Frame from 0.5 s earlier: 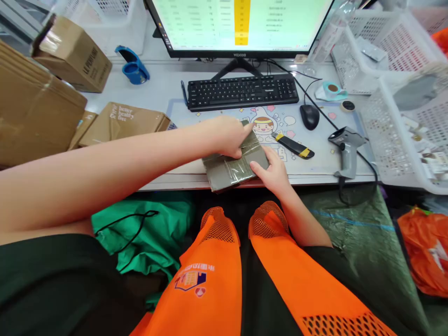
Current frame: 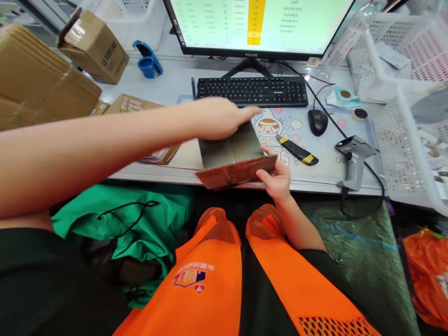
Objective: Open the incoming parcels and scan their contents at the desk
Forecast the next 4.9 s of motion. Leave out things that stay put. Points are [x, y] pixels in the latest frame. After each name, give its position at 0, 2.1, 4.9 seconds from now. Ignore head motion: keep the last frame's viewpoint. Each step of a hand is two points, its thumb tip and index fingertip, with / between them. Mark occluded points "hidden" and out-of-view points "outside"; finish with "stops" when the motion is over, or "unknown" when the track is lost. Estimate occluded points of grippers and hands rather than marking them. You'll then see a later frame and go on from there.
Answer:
dark green taped cardboard box: [234, 154] [249, 147] hidden
left hand: [236, 127]/[249, 112] [230, 178]/[227, 166] [249, 164]/[246, 135]
right hand: [255, 169]/[253, 158] [230, 175]/[236, 156] [408, 254]/[402, 239]

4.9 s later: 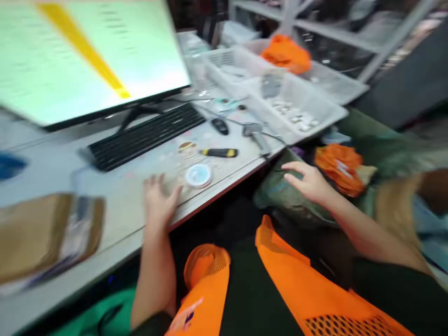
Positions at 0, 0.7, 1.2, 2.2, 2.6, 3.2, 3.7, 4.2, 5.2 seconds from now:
round white cosmetic jar: [199, 175] [168, 192] [133, 196] [147, 211] [149, 211] [147, 214] [145, 221] [169, 206] [176, 192]
grey barcode scanner: [255, 135] [255, 135] [255, 135] [255, 135] [255, 135] [255, 135] [255, 135] [255, 135] [241, 136]
left hand: [165, 202]/[143, 184] [178, 208]/[151, 180] unknown
right hand: [281, 168]/[277, 163] [165, 179]/[156, 182] [126, 199]/[136, 188] [158, 197]/[143, 174] [156, 193]/[142, 155] [147, 242]/[114, 202] [177, 170]/[154, 172] [165, 191]/[148, 199] [226, 146]/[232, 142]

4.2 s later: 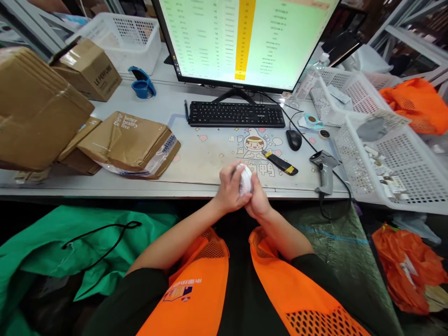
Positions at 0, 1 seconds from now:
round white cosmetic jar: [244, 180] [253, 173]
left hand: [250, 188]/[241, 168] [257, 177]/[249, 166]
right hand: [255, 169]/[235, 163] [315, 167]/[321, 167]

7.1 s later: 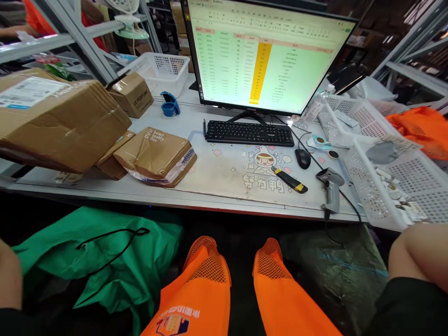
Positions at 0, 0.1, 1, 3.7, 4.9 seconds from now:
brown parcel with blue and white tape: [156, 157] [156, 157] hidden [188, 175] [195, 170]

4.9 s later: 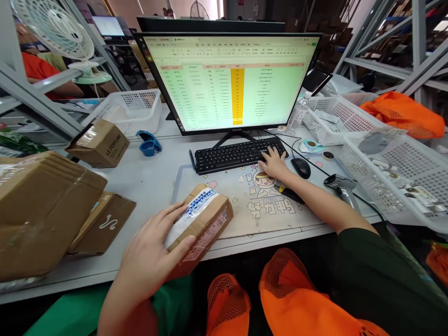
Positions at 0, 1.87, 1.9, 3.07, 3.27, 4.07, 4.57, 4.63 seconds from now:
black and yellow utility knife: [290, 194] [290, 194] [290, 194] [249, 240] [242, 242] [309, 213] [268, 267] [265, 263]
brown parcel with blue and white tape: [197, 224] [203, 219] [203, 219] [205, 213] [202, 215] [206, 218] [220, 226] [221, 223]
right hand: [259, 162]/[260, 153] [299, 173]/[297, 170] [290, 171]/[288, 167] [265, 248]/[255, 231] [251, 251]/[242, 234] [310, 221]/[308, 208] [279, 270]/[269, 255] [276, 270]/[265, 254]

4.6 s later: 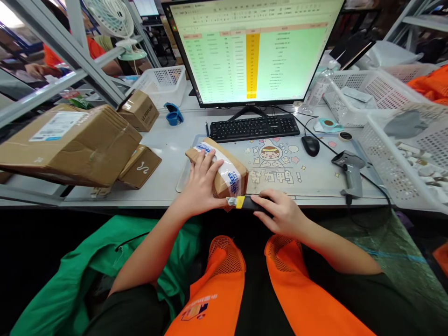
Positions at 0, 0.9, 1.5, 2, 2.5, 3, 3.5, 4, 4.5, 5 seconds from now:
black and yellow utility knife: [248, 203] [292, 172] [215, 152] [193, 177] [312, 173] [294, 171] stops
brown parcel with blue and white tape: [218, 172] [220, 173] [224, 180] [214, 178] [221, 181] [230, 182] [228, 184] [230, 185] [225, 186] [232, 176]
left hand: [229, 203]/[224, 160] [226, 184]/[217, 160] [234, 186]/[230, 175] [230, 185]/[231, 181] [223, 176]/[227, 171] [222, 165]/[227, 156] [223, 154]/[224, 154] [221, 162]/[226, 151] [211, 172]/[226, 159] [217, 160]/[224, 160]
right hand: [257, 211]/[249, 197] [289, 177]/[289, 165] [218, 135]/[221, 155] [205, 176]/[218, 180] [310, 173]/[313, 175] [240, 162]/[246, 145] [244, 165]/[241, 153] [225, 177]/[222, 162] [220, 180]/[218, 173] [255, 191]/[266, 196]

